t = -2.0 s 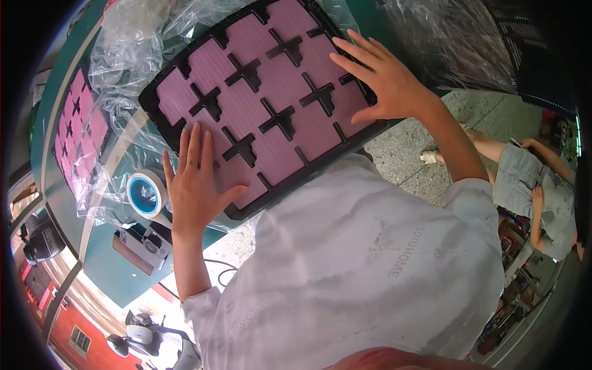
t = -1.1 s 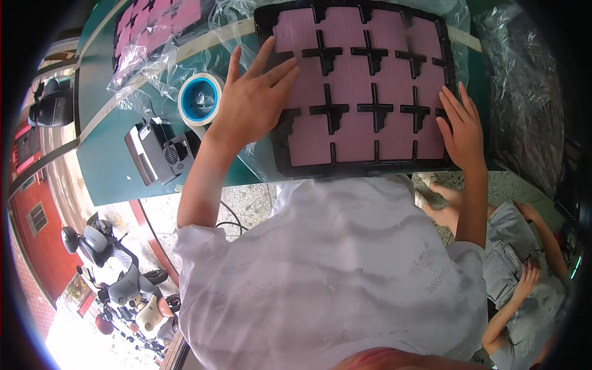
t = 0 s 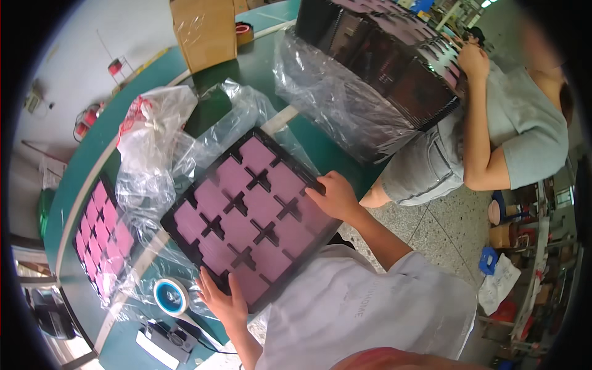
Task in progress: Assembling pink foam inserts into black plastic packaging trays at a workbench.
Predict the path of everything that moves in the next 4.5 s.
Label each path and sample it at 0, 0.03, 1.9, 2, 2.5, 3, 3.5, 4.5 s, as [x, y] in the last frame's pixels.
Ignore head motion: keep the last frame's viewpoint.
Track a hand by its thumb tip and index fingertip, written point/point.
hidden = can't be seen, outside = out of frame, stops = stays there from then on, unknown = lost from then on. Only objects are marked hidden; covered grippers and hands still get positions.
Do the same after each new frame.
black plastic tray with pink foam insert: [250, 218] [252, 217] [307, 61] [356, 37] [416, 24] [412, 33] [400, 34] [400, 34]
left hand: [231, 276]/[201, 268] [227, 276]/[199, 267] [141, 137]/[165, 104] [199, 47]/[235, 19] outside/[382, 2] outside/[354, 14] [318, 13]/[324, 24] [94, 278]/[91, 278]
right hand: [308, 192]/[318, 183] [309, 191]/[319, 184] [494, 115]/[461, 79] [497, 94]/[481, 67] [478, 65]/[473, 63] [468, 73]/[463, 72] [480, 95]/[477, 95] [319, 169]/[325, 171]

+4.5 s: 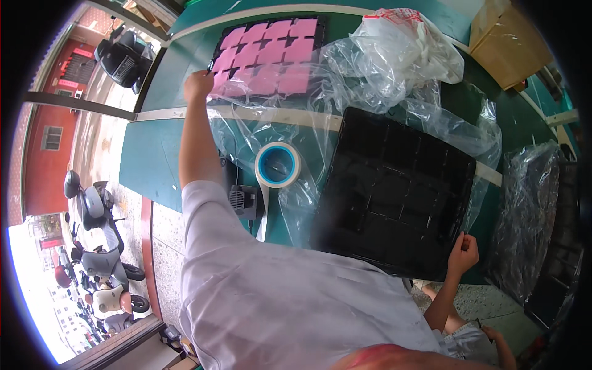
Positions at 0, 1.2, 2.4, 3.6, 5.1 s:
pink die-cut foam sheet: [262, 57] [264, 55] [386, 251] [354, 233] [358, 335]
left hand: [210, 74]/[206, 71] [218, 43]/[221, 51] [309, 235]/[328, 225] [338, 192]/[340, 180] [298, 362]/[295, 361]
right hand: [463, 232]/[463, 237] [466, 235]/[465, 243] [507, 302]/[477, 216] [425, 273]/[427, 263] outside

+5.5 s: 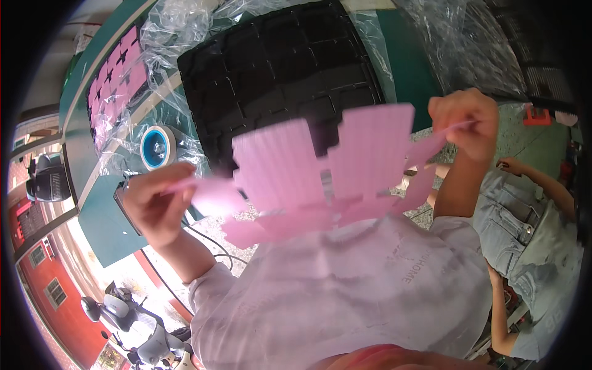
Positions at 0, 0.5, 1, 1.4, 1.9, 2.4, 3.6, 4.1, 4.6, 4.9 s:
pink die-cut foam sheet: [324, 180] [287, 113] [281, 100] [279, 99] [277, 97] [273, 96] [279, 93] stops
left hand: [189, 186]/[179, 176] [200, 85]/[195, 79] [197, 69]/[192, 67] [202, 76]/[196, 74] [199, 77]/[195, 77] [193, 78]/[191, 80] stops
right hand: [451, 130]/[447, 123] [356, 42]/[355, 40] [356, 31]/[355, 30] [353, 24]/[352, 22] [359, 30]/[358, 26] [356, 42]/[351, 25] [346, 30]/[353, 30] [346, 30]/[354, 31] [351, 30]/[359, 31] [353, 31]/[361, 32]

